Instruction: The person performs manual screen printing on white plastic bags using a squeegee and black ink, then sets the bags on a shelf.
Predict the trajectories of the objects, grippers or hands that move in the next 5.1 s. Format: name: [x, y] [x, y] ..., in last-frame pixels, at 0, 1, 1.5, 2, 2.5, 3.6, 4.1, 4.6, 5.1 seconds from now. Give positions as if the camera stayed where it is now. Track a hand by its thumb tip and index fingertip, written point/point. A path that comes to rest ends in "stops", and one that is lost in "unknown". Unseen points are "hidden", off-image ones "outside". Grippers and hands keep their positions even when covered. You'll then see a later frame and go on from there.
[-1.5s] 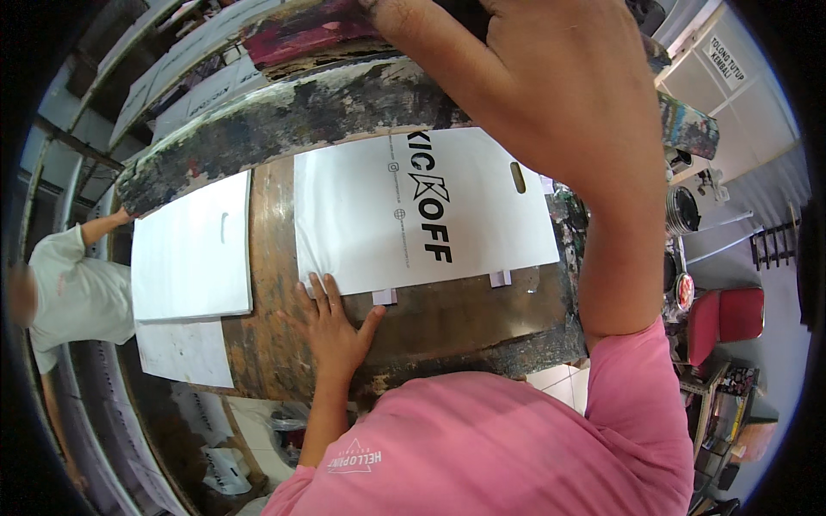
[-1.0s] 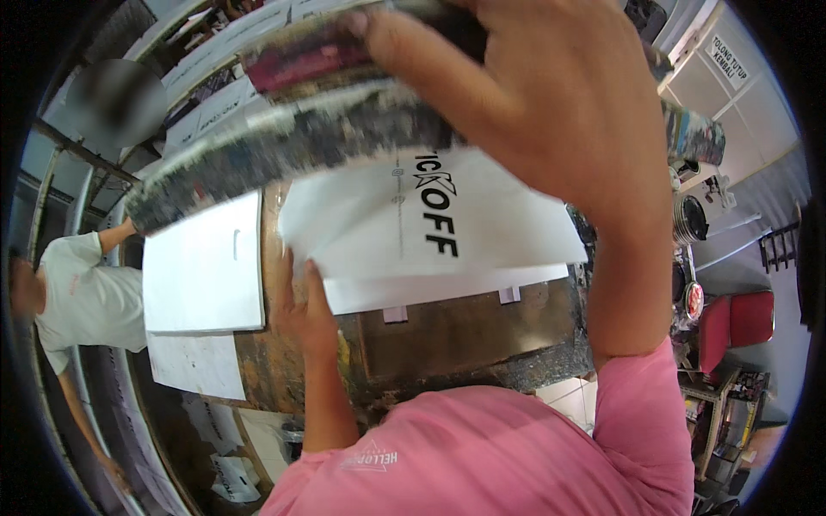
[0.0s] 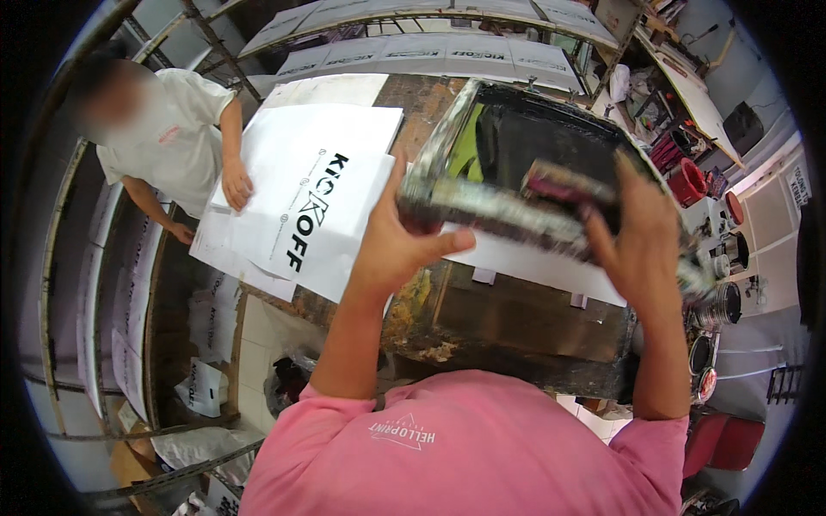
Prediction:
ink-stained screen printing frame: [542, 168] [530, 217] [536, 213] [554, 212] [574, 144] [523, 72] [521, 89] [534, 196] [537, 212]
wooden squeegee: [587, 193] [542, 145] [536, 270] [540, 292] [597, 114] hidden [592, 70] [549, 266] [535, 267]
white plastic KICKOFF bag: [536, 264] [536, 264] [536, 264] [536, 264] [536, 264] [503, 197] [331, 190] [192, 249] [192, 249]
left hand: [460, 241]/[404, 161] [444, 325]/[400, 281] [442, 319]/[401, 273] [445, 297]/[401, 254] [464, 253]/[423, 197] [378, 205]/[369, 187] [257, 212]/[227, 201] [464, 293]/[431, 233] [435, 318]/[410, 278]
right hand: [594, 209]/[622, 156] [525, 150]/[534, 139] [517, 283]/[526, 257] [518, 303]/[534, 279] [601, 119]/[619, 117] [614, 51]/[629, 56] [619, 83]/[633, 56] [546, 284]/[552, 254] [514, 285]/[522, 253]

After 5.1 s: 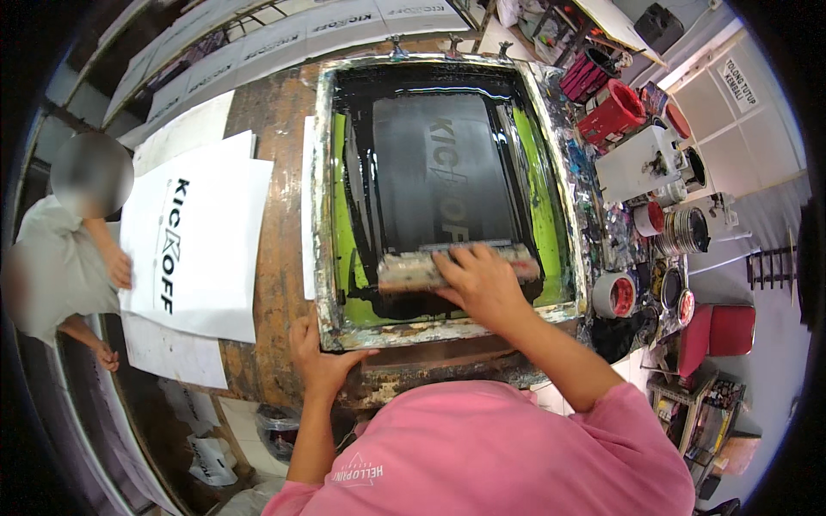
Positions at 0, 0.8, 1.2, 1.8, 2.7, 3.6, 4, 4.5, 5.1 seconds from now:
ink-stained screen printing frame: [445, 193] [443, 180] [471, 183] [497, 94] [382, 41] [608, 116] [472, 195] [440, 197] [445, 201]
wooden squeegee: [458, 267] [453, 232] [508, 262] outside hidden [552, 32] [490, 263] [432, 94] [463, 287]
white plastic KICKOFF bag: [308, 206] [308, 206] [308, 206] [308, 206] [446, 189] [196, 250] [93, 290] stops
left hand: [369, 351]/[327, 319] [373, 349]/[319, 305] [340, 311]/[260, 272] [398, 314]/[341, 271] [362, 224]/[331, 201] [127, 270]/[102, 260] [350, 333]/[298, 289] [369, 353]/[320, 313] [371, 348]/[318, 305]
right hand: [441, 294]/[438, 257] [439, 238]/[451, 221] [483, 284]/[510, 247] outside/[580, 35] outside/[554, 14] [469, 29]/outside [480, 288]/[468, 253] [417, 101]/[412, 88] [448, 304]/[445, 271]

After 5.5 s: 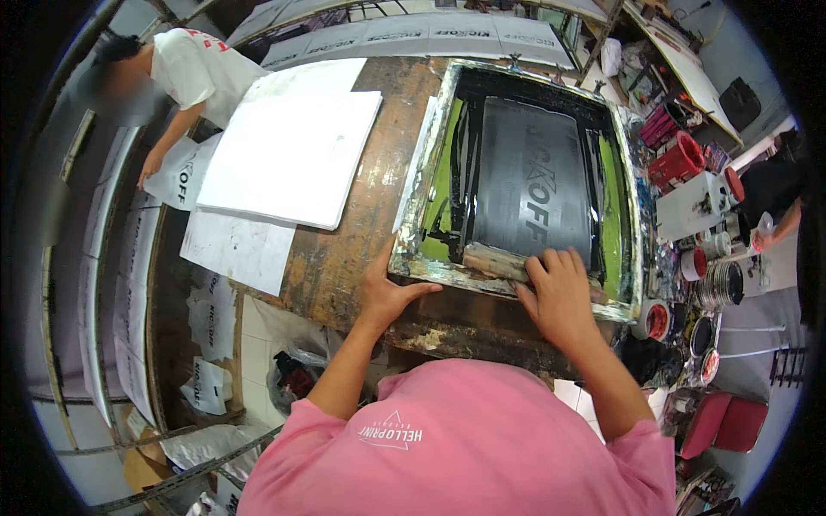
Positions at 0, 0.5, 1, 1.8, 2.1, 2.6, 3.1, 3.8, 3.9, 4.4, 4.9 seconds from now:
ink-stained screen printing frame: [523, 181] [534, 113] [529, 44] [559, 54] [533, 53] [573, 134] [534, 187] [521, 179] [517, 182] [543, 160] [553, 83]
wooden squeegee: [532, 271] [580, 88] [572, 19] [573, 18] [583, 21] [575, 105] [519, 286] [537, 123] [532, 150] [571, 206] [593, 51]
white plastic KICKOFF bag: [414, 165] [414, 165] [414, 165] [502, 172] [356, 165] [198, 128] [198, 128] [198, 128] [198, 128] [198, 128] hidden
left hand: [436, 283]/[398, 234] [460, 276]/[413, 219] [476, 283]/[425, 227] [356, 168]/[361, 146] [252, 185]/[255, 171] [362, 184]/[335, 113] [429, 298]/[401, 251] [433, 301]/[402, 248] [431, 301]/[398, 245] [431, 246]/[370, 181] [458, 272]/[417, 223]
right hand: [519, 285]/[531, 263] [585, 99]/[605, 85] [592, 13]/[617, 42] [606, 19]/[621, 57] [603, 23]/[626, 50] [572, 108]/[610, 69] [500, 303]/[507, 271] [520, 128]/[529, 120] [519, 155]/[530, 149] [556, 225]/[576, 189] [595, 53]/[617, 49]

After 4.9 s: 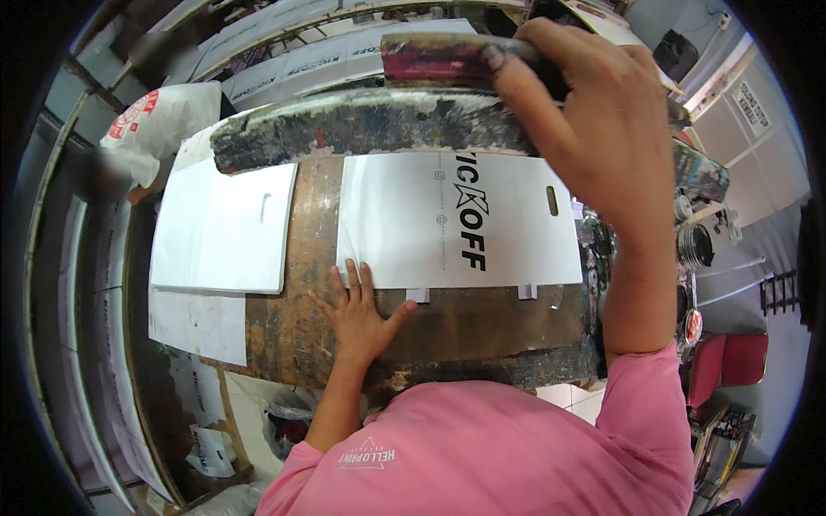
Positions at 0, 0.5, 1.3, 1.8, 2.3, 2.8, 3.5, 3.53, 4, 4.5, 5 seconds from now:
ink-stained screen printing frame: [452, 116] [399, 63] [456, 104] [468, 201] [462, 210] [466, 206] [465, 179] [462, 177] [429, 106] [439, 98] [451, 85]
wooden squeegee: [497, 62] [482, 4] [492, 70] [479, 176] [460, 141] [478, 299] [489, 189] [487, 173] [476, 47] [477, 44] [481, 35]
white plastic KICKOFF bag: [460, 219] [459, 162] [233, 277] [70, 152] [70, 152] [70, 152] [70, 152] [70, 152] hidden hidden hidden
white plastic KICKOFF bag: hidden [344, 207] [344, 207] [344, 207] [344, 207] [344, 207] [344, 207] [344, 207] [344, 207] [344, 207] [458, 206]
left hand: [410, 306]/[360, 265] [355, 225]/[335, 204] [232, 204]/[199, 177] [389, 335]/[344, 294] [390, 345]/[351, 305] [388, 335]/[352, 299] [368, 283]/[299, 239] [381, 282]/[316, 237] [425, 307]/[368, 264] [421, 292]/[363, 260] [396, 224]/[390, 200]
right hand: [497, 67]/[528, 50] [514, 11]/[543, 22] [505, 77]/[538, 13] [480, 190]/[468, 165] [442, 151]/[449, 136] [461, 319]/[466, 292] [480, 210]/[508, 175] [482, 195]/[510, 162] [494, 56]/[524, 26] [491, 51]/[517, 36] [490, 42]/[525, 41]

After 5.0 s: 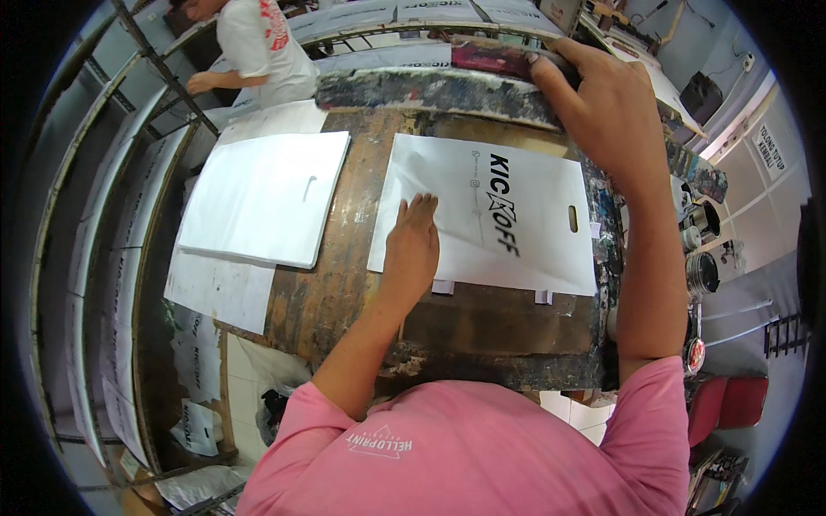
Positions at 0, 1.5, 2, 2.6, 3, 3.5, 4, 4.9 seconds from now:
ink-stained screen printing frame: [503, 97] [506, 209] [491, 217] [497, 216] [500, 214] [525, 155] [492, 94] [527, 113]
wooden squeegee: [529, 62] [509, 279] [495, 269] [493, 165] [506, 297] [540, 136] [539, 60] [552, 89]
white plastic KICKOFF bag: [488, 213] [264, 155] [264, 155] [264, 155] [264, 155] hidden hidden hidden
white plastic KICKOFF bag: hidden hidden [384, 204] [384, 204] [384, 204] [384, 204] [488, 219] [291, 217]
left hand: [433, 219]/[431, 197] [408, 309]/[381, 276] [403, 333]/[375, 289] [404, 331]/[375, 288] [404, 317]/[370, 275] [426, 281]/[386, 239] [444, 275]/[412, 240] [202, 226]/[182, 215]
right hand: [536, 67]/[561, 70] [494, 291]/[501, 266] [479, 287]/[481, 256] [478, 176]/[490, 170] [492, 311]/[501, 289] [537, 145]/[569, 135] [553, 60]/[577, 66] [551, 96]/[577, 88]

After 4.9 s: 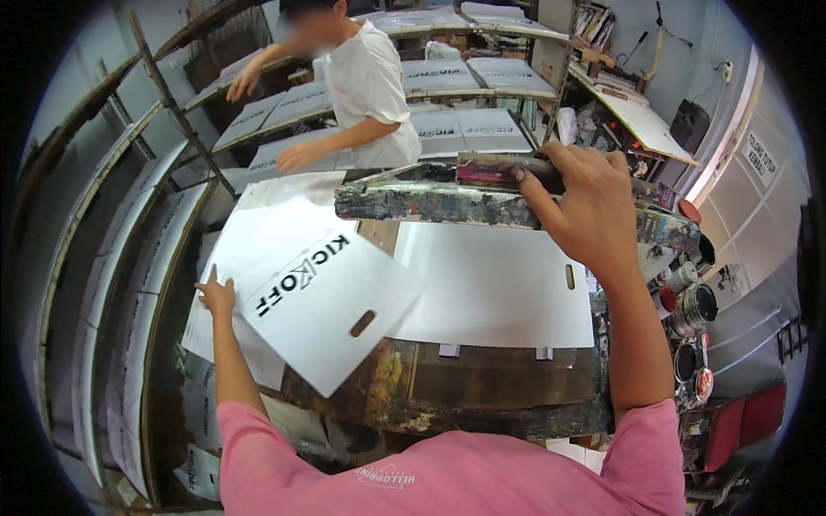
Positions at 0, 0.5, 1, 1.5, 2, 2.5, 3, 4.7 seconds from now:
ink-stained screen printing frame: [510, 196] [499, 271] [494, 279] [493, 279] [499, 270] [481, 225] [454, 183] [482, 236]
wooden squeegee: [529, 172] [523, 323] [498, 207] [499, 324] [504, 349] [506, 210] [500, 143] [494, 236]
white plastic KICKOFF bag: [310, 284] [348, 169] [348, 169] [348, 169] [348, 169] hidden hidden hidden
left hand: [225, 284]/[206, 272] [424, 372]/[398, 335] [420, 394]/[389, 348] [417, 391]/[390, 356] [425, 372]/[392, 335] [444, 350]/[404, 309] [450, 366]/[409, 328] [401, 307]/[350, 246]
right hand: [528, 179]/[552, 166] [527, 329]/[518, 306] [486, 212]/[489, 203] [485, 341]/[491, 318] [489, 366]/[502, 347] [512, 219]/[535, 212] [521, 147]/[535, 136] [510, 255]/[530, 192]

